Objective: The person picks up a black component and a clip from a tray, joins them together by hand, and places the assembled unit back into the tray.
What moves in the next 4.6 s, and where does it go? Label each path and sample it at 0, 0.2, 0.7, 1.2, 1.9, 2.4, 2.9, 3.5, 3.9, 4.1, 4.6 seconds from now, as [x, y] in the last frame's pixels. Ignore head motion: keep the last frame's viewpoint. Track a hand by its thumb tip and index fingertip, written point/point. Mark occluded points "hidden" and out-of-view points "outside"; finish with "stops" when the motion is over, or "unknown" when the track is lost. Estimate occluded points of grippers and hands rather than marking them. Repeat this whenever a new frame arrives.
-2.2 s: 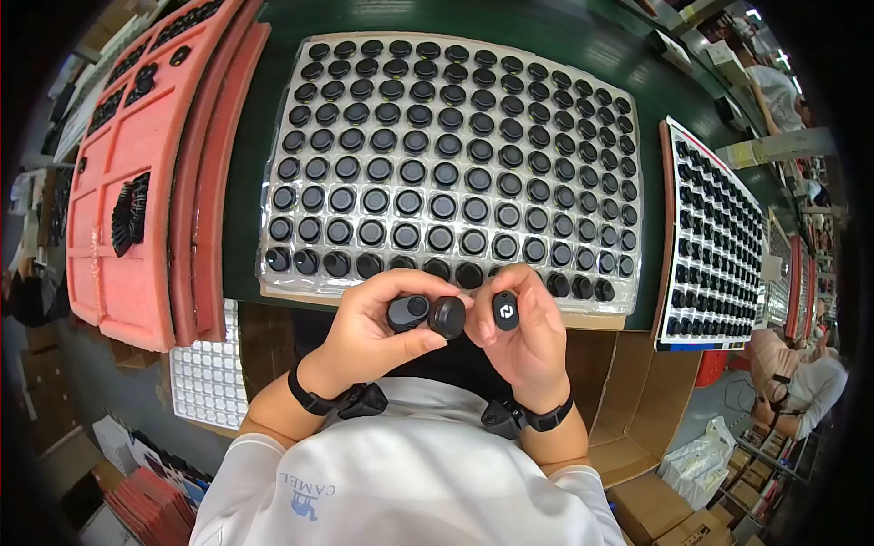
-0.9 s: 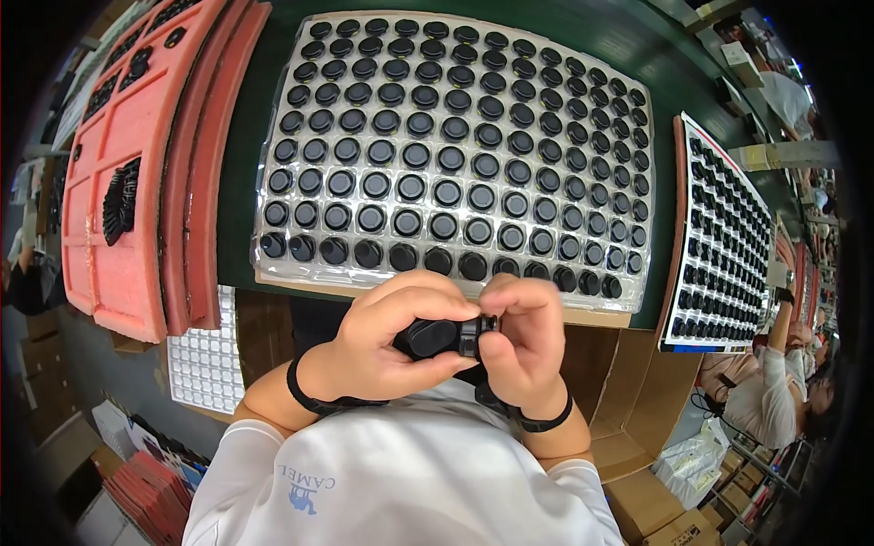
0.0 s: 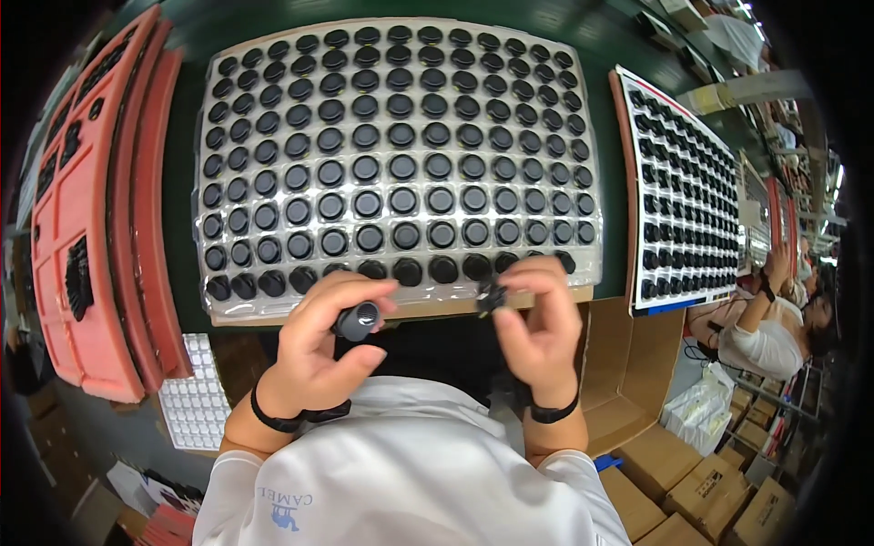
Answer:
bunch of black clips: [356, 321] [364, 304] [381, 315] [333, 340] [197, 344] [200, 332] [237, 328] [253, 339] stops
round black component: [486, 296] [584, 262] [603, 289] [593, 265] stops
black oval clip: [497, 295] [592, 262] hidden hidden hidden hidden hidden hidden hidden hidden hidden
round black component: [216, 257] [216, 257] [216, 257] [216, 257] [212, 261] [222, 308] [261, 326] [283, 325] [280, 331] stops
black oval clip: hidden hidden hidden [367, 325] [224, 264] [230, 303] [287, 306] [290, 319] [285, 325] [278, 321] [279, 316]
left hand: [384, 354]/[389, 287] [354, 324]/[386, 266] [395, 338]/[393, 263] [372, 348]/[356, 279] [202, 353]/[204, 327] [218, 336]/[211, 303] [246, 348]/[264, 307] [292, 351]/[269, 303] [289, 355]/[265, 307] [285, 358]/[261, 308] [290, 350]/[263, 301]
right hand: [497, 309]/[506, 280] [587, 277]/[596, 262] [593, 274]/[602, 257] [377, 340]/[368, 305] [237, 274]/[218, 255] [244, 314]/[223, 292] [287, 309]/[279, 287] [306, 314]/[293, 282] [289, 311]/[275, 281] [294, 314]/[275, 286] [276, 319]/[275, 281]

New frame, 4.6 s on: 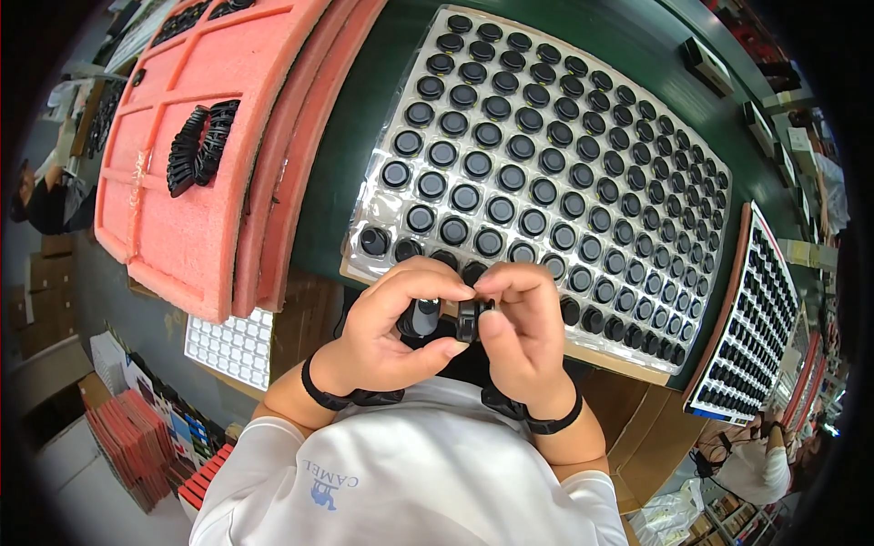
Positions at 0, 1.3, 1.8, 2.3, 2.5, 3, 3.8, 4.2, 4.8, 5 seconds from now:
bunch of black clips: [422, 317] [343, 270] [344, 277] [346, 277] [341, 281] hidden hidden hidden [411, 326] [419, 330]
round black component: [467, 321] [387, 210] stops
black oval clip: [483, 313] [390, 206] hidden hidden hidden hidden hidden hidden hidden hidden
round black component: [421, 220] hidden hidden [421, 219] [415, 243] [480, 292] [488, 310] [484, 317] [469, 321] [469, 322]
black oval clip: hidden hidden [362, 268] [432, 225] [427, 241] [495, 289] [502, 306] [498, 312] [485, 318] [485, 316]
left hand: [460, 344]/[466, 289] [345, 282]/[340, 235] [362, 287]/[346, 230] [361, 291]/[362, 251] [363, 289]/[366, 256] [366, 238]/[369, 211] [360, 245]/[371, 212] [364, 237]/[374, 210] [454, 347]/[460, 289] [463, 352]/[467, 291]
right hand: [489, 317]/[483, 274] [396, 217]/[398, 195] [372, 273]/[365, 243] [437, 230]/[437, 206] [433, 258]/[433, 231] [497, 307]/[501, 283] [501, 322]/[510, 298] [497, 328]/[507, 302] [481, 336]/[490, 303] [482, 335]/[491, 302]

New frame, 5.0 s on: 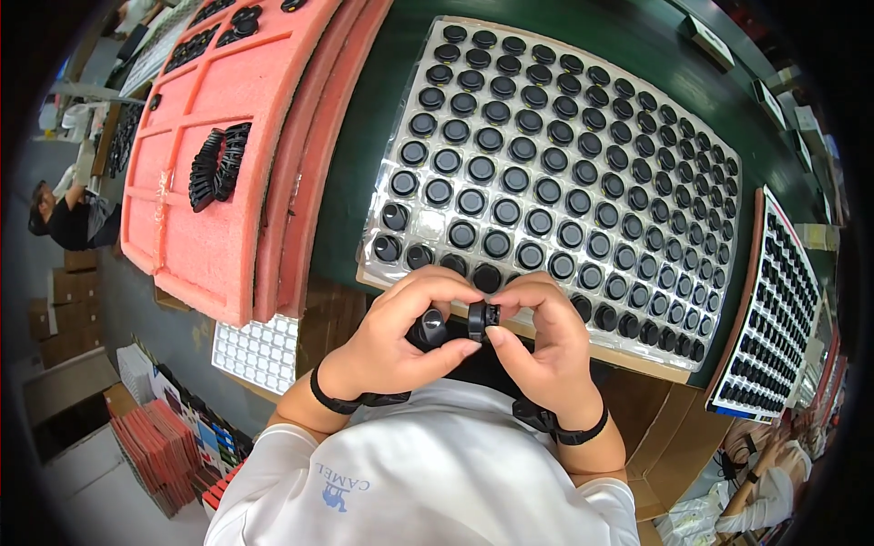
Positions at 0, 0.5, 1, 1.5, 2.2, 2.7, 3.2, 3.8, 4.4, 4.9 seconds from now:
bunch of black clips: [429, 329] [433, 310] [435, 318] [432, 317] [423, 311] [412, 298] [366, 274] [385, 285] [380, 289] [399, 298]
round black component: [477, 321] [474, 310] [477, 316] [475, 318] [466, 309] [443, 300] [432, 225] stops
black oval clip: [493, 315] [520, 301] [502, 315] [502, 316] [484, 308] [459, 301] [435, 220] hidden hidden hidden
round black component: [462, 233] [462, 233] [462, 233] [462, 233] [462, 233] [462, 233] hidden hidden [467, 234] [498, 266]
black oval clip: hidden hidden hidden hidden hidden hidden hidden [401, 281] [475, 238] [510, 268]
left hand: [472, 351]/[474, 291] [464, 326]/[473, 287] [472, 336]/[477, 288] [470, 338]/[477, 285] [460, 330]/[465, 280] [431, 305]/[445, 281] [372, 289]/[368, 247] [401, 296]/[381, 236] [408, 288]/[409, 246] [431, 267]/[430, 231]
right hand: [492, 334]/[498, 301] [540, 296]/[506, 275] [500, 303]/[491, 273] [509, 311]/[499, 285] [480, 323]/[490, 278] [463, 313]/[462, 281] [443, 235]/[444, 214] [409, 297]/[399, 267] [477, 248]/[477, 226] [511, 286]/[515, 258]

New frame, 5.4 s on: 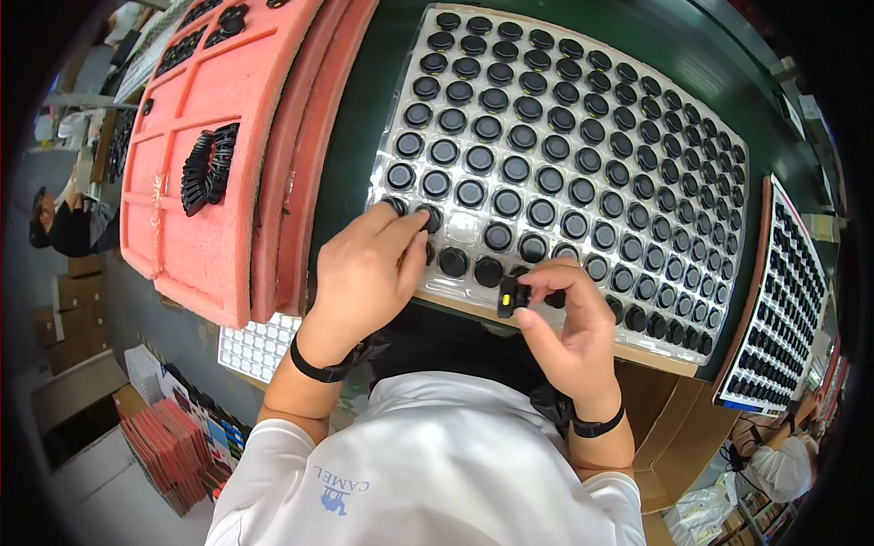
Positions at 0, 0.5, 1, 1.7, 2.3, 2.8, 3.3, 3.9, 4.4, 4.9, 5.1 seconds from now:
bunch of black clips: [419, 305] [443, 316] [443, 313] [440, 309] [441, 326] [435, 329] [431, 330] [418, 304] [381, 271] [402, 279] [410, 289]
round black component: [507, 296] [492, 311] [490, 312] [482, 309] [490, 324] [487, 330] [481, 329] [461, 304] [468, 230] stops
black oval clip: [522, 295] [507, 313] [505, 315] [542, 303] [505, 318] [505, 326] [512, 322] [478, 304] [472, 227] hidden hidden
left hand: [419, 242]/[425, 224] [485, 340]/[493, 287] [486, 338]/[485, 287] [477, 338]/[479, 281] [484, 350]/[483, 297] [485, 354]/[481, 299] [478, 355]/[476, 301] [451, 329]/[447, 271] [388, 290]/[373, 248] [412, 298]/[394, 232] [426, 308]/[406, 235]
right hand: [517, 317]/[527, 283] [510, 329]/[520, 298] [510, 330]/[517, 301] [563, 312]/[528, 275] [509, 319]/[507, 281] [505, 319]/[504, 285] [522, 326]/[512, 279] [478, 325]/[487, 286] [482, 243]/[487, 223] [451, 268]/[451, 233] [437, 306]/[429, 271]

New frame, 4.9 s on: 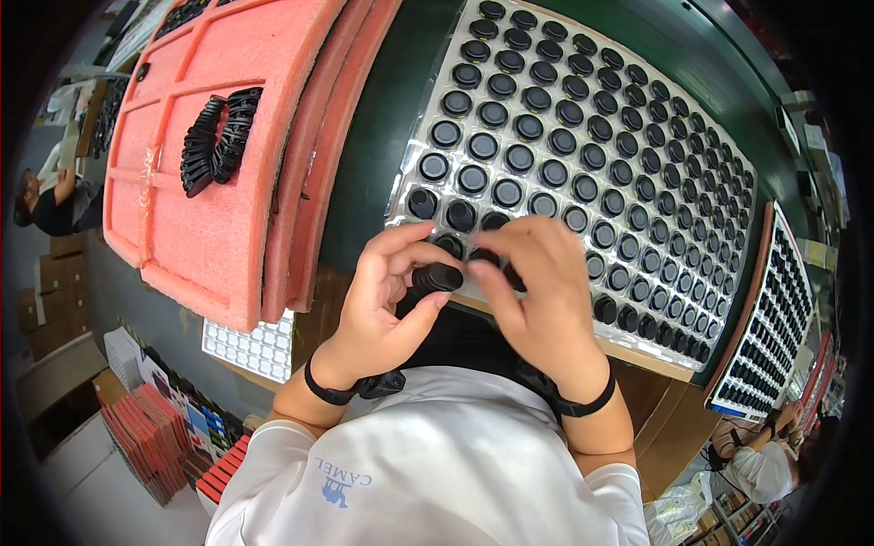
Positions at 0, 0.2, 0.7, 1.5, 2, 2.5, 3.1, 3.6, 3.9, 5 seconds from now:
bunch of black clips: [434, 280] [444, 291] [464, 318] [434, 288] [471, 309] [496, 311] [518, 333] [508, 337] [499, 336] [485, 310]
round black component: [532, 240] [532, 240] [532, 240] [528, 238] [528, 312] [544, 312] [558, 337] [536, 342] [533, 340] [525, 316]
black oval clip: hidden hidden [487, 323] [520, 315] [541, 310] [594, 317] hidden hidden hidden [536, 320]
left hand: [442, 300]/[430, 229] [456, 311]/[445, 233] [463, 346]/[483, 295] [436, 290]/[455, 266] [513, 336]/[517, 281] [533, 340]/[540, 288] [541, 353]/[556, 313] [524, 354]/[525, 311] [518, 355]/[515, 310] [499, 336]/[484, 279]
right hand: [485, 270]/[491, 235] [470, 310]/[468, 274] [486, 353]/[489, 327] [534, 258]/[534, 235] [542, 310]/[538, 286] [611, 302]/[583, 291] [574, 317]/[568, 289] [549, 322]/[542, 297] [546, 325]/[540, 299] [527, 341]/[540, 302]

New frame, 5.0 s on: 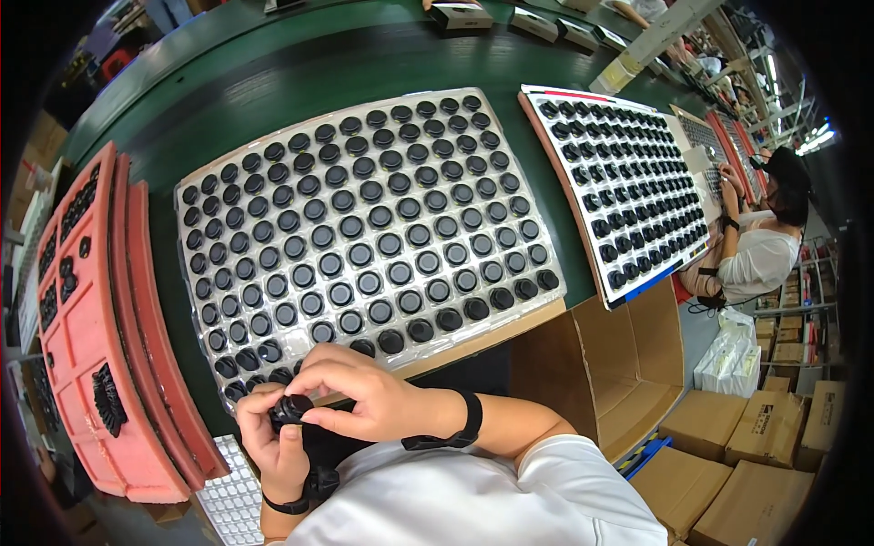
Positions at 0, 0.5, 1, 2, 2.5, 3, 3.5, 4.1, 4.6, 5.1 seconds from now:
bunch of black clips: [279, 416] [265, 399] [269, 401] [273, 393] [272, 415] [282, 422] [284, 419] [291, 424] [296, 424] [282, 422]
round black component: [292, 407] [337, 323] [292, 350] stops
black oval clip: [302, 404] [349, 312] [302, 343] hidden hidden hidden hidden hidden hidden hidden
round black component: [322, 333] [322, 333] [321, 334] [317, 335] [301, 386] [300, 406] [306, 392] [315, 402] [321, 402] [302, 398]
black oval clip: hidden hidden hidden [330, 328] [312, 382] [308, 403] [334, 361] [321, 396] [328, 395] [307, 388]
left hand: [292, 428]/[272, 396] [285, 407]/[261, 383] [283, 413]/[263, 388] [282, 403]/[270, 380] [286, 404]/[290, 381] [297, 413]/[304, 385] [317, 412]/[293, 377] [328, 419]/[298, 383] [334, 416]/[304, 384] [317, 419]/[288, 381]
right hand: [308, 420]/[293, 392] [358, 330]/[346, 302] [313, 352]/[303, 334] [331, 340]/[316, 320] [319, 387]/[300, 366] [315, 415]/[299, 388] [336, 354]/[315, 346] [318, 383]/[299, 367] [328, 376]/[313, 359] [320, 398]/[305, 365]

